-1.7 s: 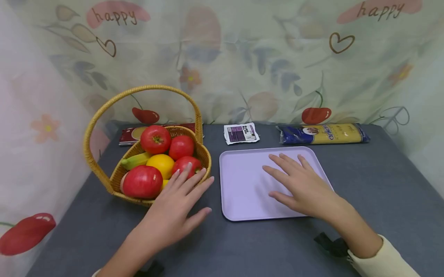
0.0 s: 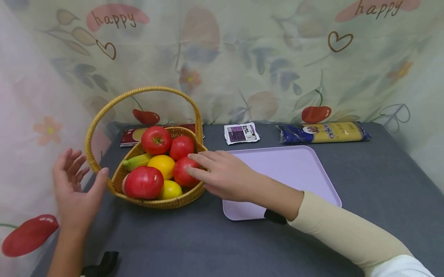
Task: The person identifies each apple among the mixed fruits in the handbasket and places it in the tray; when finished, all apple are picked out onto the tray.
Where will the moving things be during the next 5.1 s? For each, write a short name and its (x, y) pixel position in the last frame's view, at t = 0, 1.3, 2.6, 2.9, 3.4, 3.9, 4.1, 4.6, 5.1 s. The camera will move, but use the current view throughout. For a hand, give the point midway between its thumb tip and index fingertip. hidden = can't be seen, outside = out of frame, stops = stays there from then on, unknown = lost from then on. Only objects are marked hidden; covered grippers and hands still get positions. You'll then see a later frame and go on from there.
red apple: (144, 183) (142, 181) (156, 171) (157, 171) (175, 163) (195, 150) (201, 149) (209, 147) (226, 148)
left hand: (96, 159) (120, 175) stops
right hand: (195, 176) (143, 188) (159, 172) (161, 171) (177, 163) (197, 150) (203, 147) (212, 144) (225, 147)

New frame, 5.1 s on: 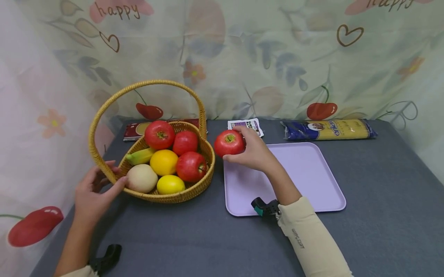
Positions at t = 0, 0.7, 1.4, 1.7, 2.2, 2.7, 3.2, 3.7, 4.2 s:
red apple: (191, 167) (191, 167) (191, 167) (191, 167) (191, 167) (186, 166) (185, 167) (183, 163) (182, 161)
right hand: (229, 143) (233, 147) (234, 147) (234, 145) (207, 150) (188, 166) (187, 166) (183, 162) (183, 158)

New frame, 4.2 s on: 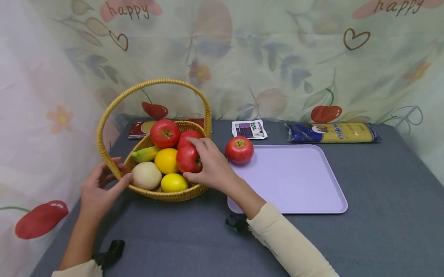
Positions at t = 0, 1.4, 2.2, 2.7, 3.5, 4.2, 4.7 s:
red apple: (190, 158) (195, 150) (202, 141) (217, 133) (261, 123) (267, 138) (267, 145)
right hand: (188, 157) (195, 149) (200, 139) (217, 131) (260, 119) (265, 134) (265, 142)

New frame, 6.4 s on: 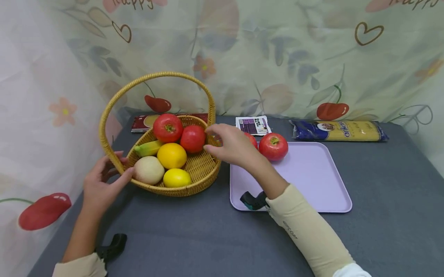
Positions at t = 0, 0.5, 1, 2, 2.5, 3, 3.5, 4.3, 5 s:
red apple: (168, 129) (167, 128) (168, 128) (164, 131) (169, 133) (167, 140) (177, 145) (177, 163) (191, 166)
right hand: (206, 140) (170, 128) (172, 127) (165, 131) (171, 133) (170, 135) (178, 144) (180, 162) (195, 162)

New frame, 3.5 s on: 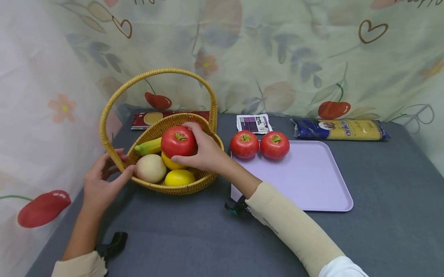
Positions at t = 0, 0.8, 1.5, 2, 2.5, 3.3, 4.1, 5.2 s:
red apple: (178, 143) (179, 162) (193, 164) (201, 167) (217, 163) (285, 118) (304, 140) (304, 144)
right hand: (179, 142) (181, 160) (197, 160) (205, 162) (218, 162) (281, 117) (301, 136) (297, 135)

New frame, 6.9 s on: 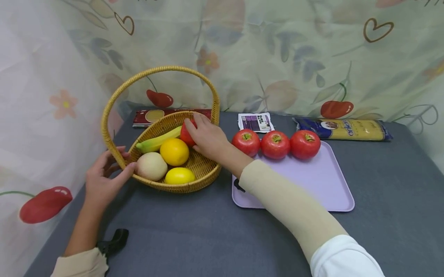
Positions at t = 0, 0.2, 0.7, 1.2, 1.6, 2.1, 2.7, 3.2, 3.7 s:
red apple: (191, 133) (191, 133) (190, 133) (188, 129) (184, 128) (176, 135) (176, 137) (185, 143) (214, 150)
right hand: (190, 134) (191, 134) (188, 134) (185, 130) (182, 128) (180, 131) (181, 135) (189, 140) (215, 148)

